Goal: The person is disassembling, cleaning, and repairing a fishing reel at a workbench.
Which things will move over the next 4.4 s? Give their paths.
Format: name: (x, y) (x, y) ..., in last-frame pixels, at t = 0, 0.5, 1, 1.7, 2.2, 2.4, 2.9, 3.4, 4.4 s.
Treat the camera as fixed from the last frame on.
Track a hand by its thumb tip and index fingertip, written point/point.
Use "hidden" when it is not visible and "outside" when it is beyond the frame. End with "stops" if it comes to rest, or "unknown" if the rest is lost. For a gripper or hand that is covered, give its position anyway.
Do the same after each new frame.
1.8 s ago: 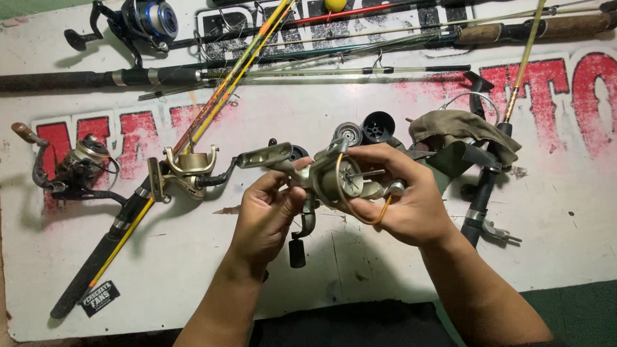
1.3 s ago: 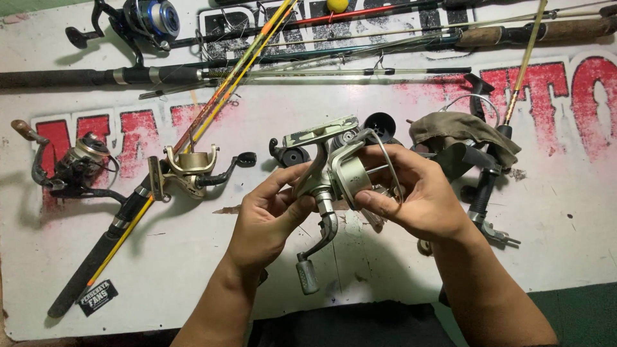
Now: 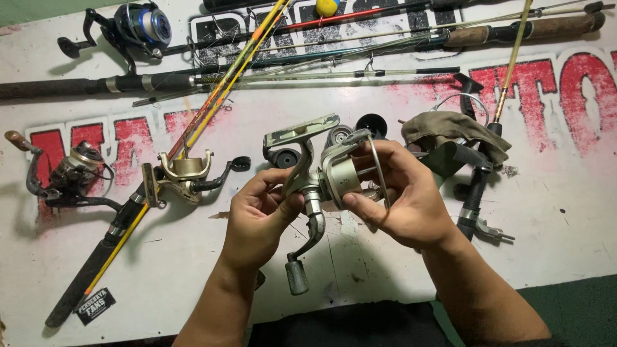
silver fishing reel body with crank handle: (305, 184) (312, 188) (307, 190) (307, 194) (308, 198) (314, 205) (315, 199) (297, 186) (301, 180)
silver reel rotor with gold bail wire: (342, 175) (348, 173) (364, 166) (378, 165) (372, 167) (379, 166) (380, 171) (369, 169) (332, 191)
left hand: (305, 197)/(301, 175) (310, 201)/(305, 181) (304, 202)/(298, 187) (306, 214)/(298, 191) (305, 218)/(295, 194) (314, 229)/(302, 197) (312, 225)/(297, 196) (289, 203)/(286, 184) (292, 188)/(300, 180)
right hand: (345, 200)/(353, 152) (354, 190)/(358, 144) (365, 175)/(370, 135) (410, 168)/(374, 138) (401, 175)/(381, 135) (406, 176)/(385, 135) (402, 168)/(374, 140) (396, 181)/(380, 140) (336, 215)/(343, 173)

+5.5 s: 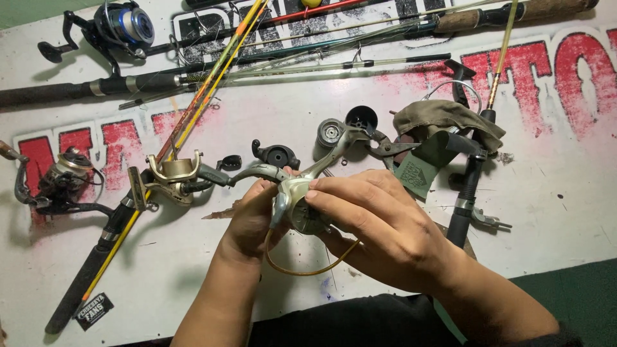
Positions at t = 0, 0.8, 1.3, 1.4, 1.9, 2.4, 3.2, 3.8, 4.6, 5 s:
silver fishing reel body with crank handle: (289, 181) (293, 182) (282, 183) (280, 184) (282, 187) (274, 179) (272, 175) (265, 174) stops
silver reel rotor with gold bail wire: (305, 208) (305, 206) (309, 184) (306, 185) (312, 183) (305, 171) (295, 169) (294, 159) (297, 165) (294, 167)
left hand: (282, 180)/(301, 175) (282, 177)/(301, 186) (271, 180)/(286, 169) (281, 197)/(280, 165) (274, 190)/(281, 172) (261, 180)/(272, 168) (267, 173)/(270, 166) (259, 172)/(262, 163) (265, 175)/(266, 166) (275, 180)/(271, 165)
right hand: (322, 229)/(311, 197) (318, 229)/(308, 193) (326, 244)/(321, 161) (333, 235)/(324, 161) (358, 180)/(350, 167) (357, 181)/(351, 142) (347, 183)/(337, 147) (363, 173)/(362, 130) (366, 170)/(362, 144) (348, 173)/(341, 136)

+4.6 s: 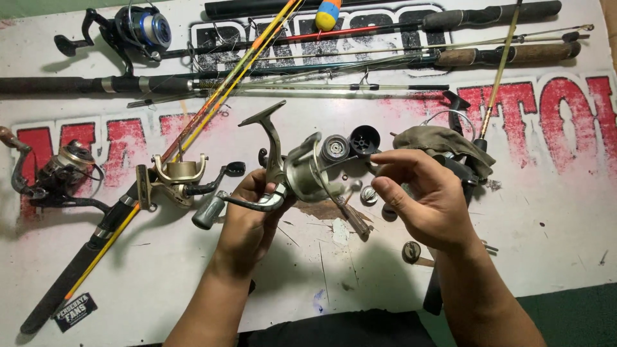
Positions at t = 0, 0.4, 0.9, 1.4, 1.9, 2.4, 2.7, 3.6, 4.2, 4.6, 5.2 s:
silver fishing reel body with crank handle: (277, 183) (277, 184) (276, 183) (302, 191) (306, 196) (292, 194) (289, 184) (289, 185) (278, 182) (292, 189) (288, 195)
silver reel rotor with gold bail wire: (306, 175) (304, 177) (307, 175) (330, 185) (332, 189) (320, 192) (319, 176) (316, 186) (306, 181) (321, 188) (317, 196)
left hand: (275, 183)/(276, 175) (285, 188)/(281, 173) (284, 185)/(279, 173) (297, 206)/(294, 184) (304, 216)/(299, 191) (293, 202)/(289, 185) (283, 193)/(280, 171) (300, 187)/(293, 169) (280, 196)/(279, 172) (291, 201)/(291, 175) (282, 209)/(293, 179)
right hand: (375, 183)/(372, 159) (357, 185)/(353, 150) (373, 185)/(373, 167) (346, 225)/(342, 172) (341, 221)/(337, 167) (359, 251)/(352, 160) (357, 215)/(353, 178) (371, 174)/(362, 169) (355, 209)/(355, 184) (349, 203)/(347, 178) (364, 182)/(367, 179)

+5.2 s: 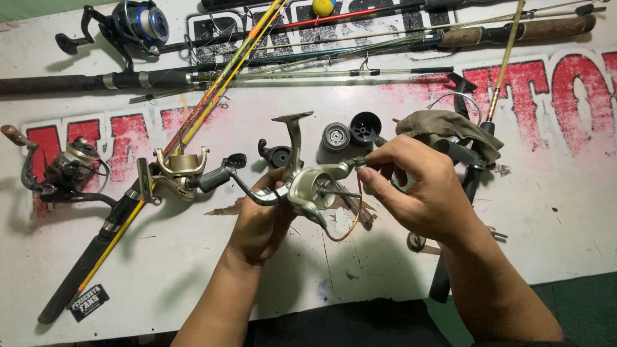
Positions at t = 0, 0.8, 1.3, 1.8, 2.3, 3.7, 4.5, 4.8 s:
silver fishing reel body with crank handle: (286, 188) (286, 181) (296, 180) (327, 161) (330, 171) (315, 172) (320, 175) (321, 178)
silver reel rotor with gold bail wire: (314, 189) (315, 179) (321, 172) (343, 155) (346, 161) (335, 154) stops
left hand: (280, 203)/(291, 171) (287, 194)/(288, 165) (292, 189)/(289, 166) (323, 170)/(320, 147) (332, 178)/(334, 158) (322, 172)/(318, 156) (333, 183)/(301, 167) (333, 185)/(301, 168)
right hand: (363, 174)/(366, 170) (343, 222)/(348, 208) (361, 206)/(372, 176) (372, 188)/(376, 166) (364, 199)/(364, 180) (363, 179)/(359, 167) (341, 193)/(341, 190) (346, 195)/(347, 199)

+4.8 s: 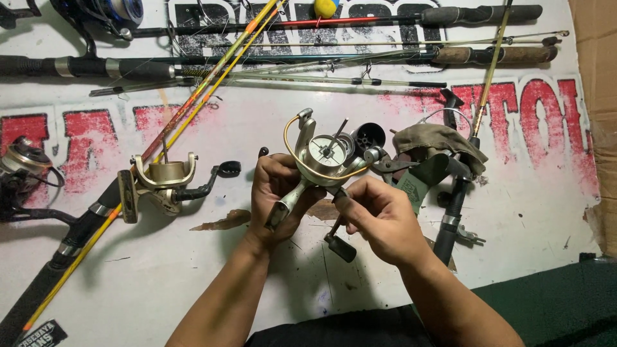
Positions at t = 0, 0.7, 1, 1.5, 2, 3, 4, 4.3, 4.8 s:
silver fishing reel body with crank handle: (313, 184) (307, 196) (300, 196) (304, 199) (273, 184) (248, 197) (253, 202) (262, 211) (274, 214)
silver reel rotor with gold bail wire: (326, 157) (340, 190) (337, 203) (341, 205) (295, 190) (275, 205) (281, 195) (298, 206) (304, 210)
left hand: (325, 192)/(291, 172) (301, 194)/(311, 169) (284, 184)/(308, 178) (312, 223)/(323, 173) (280, 203)/(280, 158) (252, 216)/(265, 178) (289, 215)/(271, 175) (303, 225)/(287, 182) (314, 231)/(297, 185)
right hand: (339, 202)/(339, 206) (354, 212)/(379, 150) (354, 227)/(371, 161) (345, 225)/(349, 181) (357, 218)/(356, 177) (350, 169)/(342, 165) (357, 187)/(353, 175) (348, 204)/(347, 192) (336, 213)/(338, 197)

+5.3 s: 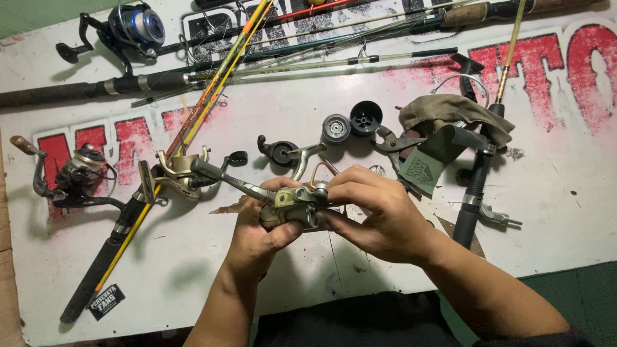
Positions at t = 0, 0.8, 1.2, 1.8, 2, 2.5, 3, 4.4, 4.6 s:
silver fishing reel body with crank handle: (272, 207) (272, 209) (271, 208) (274, 179) (272, 170) stops
silver reel rotor with gold bail wire: (299, 206) (302, 204) (303, 204) (307, 175) (306, 165) stops
left hand: (304, 228)/(299, 183) (310, 227)/(302, 182) (307, 228)/(300, 184) (311, 198)/(299, 149) (308, 196)/(295, 141) (306, 186)/(297, 135) (301, 192)/(294, 142) (307, 190)/(298, 141) (306, 190)/(297, 140)
right hand: (321, 210)/(320, 201) (319, 208)/(318, 203) (316, 212)/(317, 205) (322, 180)/(320, 176) (322, 171)/(322, 167) (322, 168)/(321, 158) (324, 166)/(324, 158) (323, 163)/(329, 161) (320, 167)/(323, 165)

